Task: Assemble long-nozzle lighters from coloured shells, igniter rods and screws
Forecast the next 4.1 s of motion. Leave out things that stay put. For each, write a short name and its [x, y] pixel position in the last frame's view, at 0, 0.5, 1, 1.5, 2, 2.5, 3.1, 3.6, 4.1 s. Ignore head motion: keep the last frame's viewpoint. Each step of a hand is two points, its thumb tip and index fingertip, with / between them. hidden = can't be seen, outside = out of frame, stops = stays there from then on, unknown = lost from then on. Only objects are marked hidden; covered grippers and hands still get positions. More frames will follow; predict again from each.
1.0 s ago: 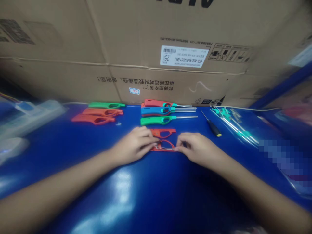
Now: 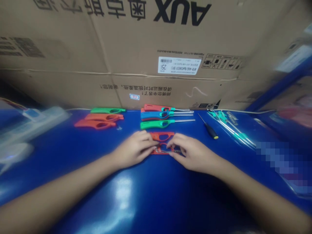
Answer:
left hand: [155, 148]/[161, 146] [154, 148]/[161, 145] [154, 148]/[160, 146] [155, 149]/[160, 147] [153, 149]/[161, 147] [155, 151]/[160, 150] [156, 158]/[162, 150] [157, 156]/[164, 150] [156, 154]/[163, 148]
right hand: [174, 153]/[169, 150] [171, 149]/[172, 150] [175, 154]/[173, 152] [172, 154]/[176, 154] [173, 153]/[175, 154] [172, 153]/[176, 153] [173, 151]/[178, 151] stops

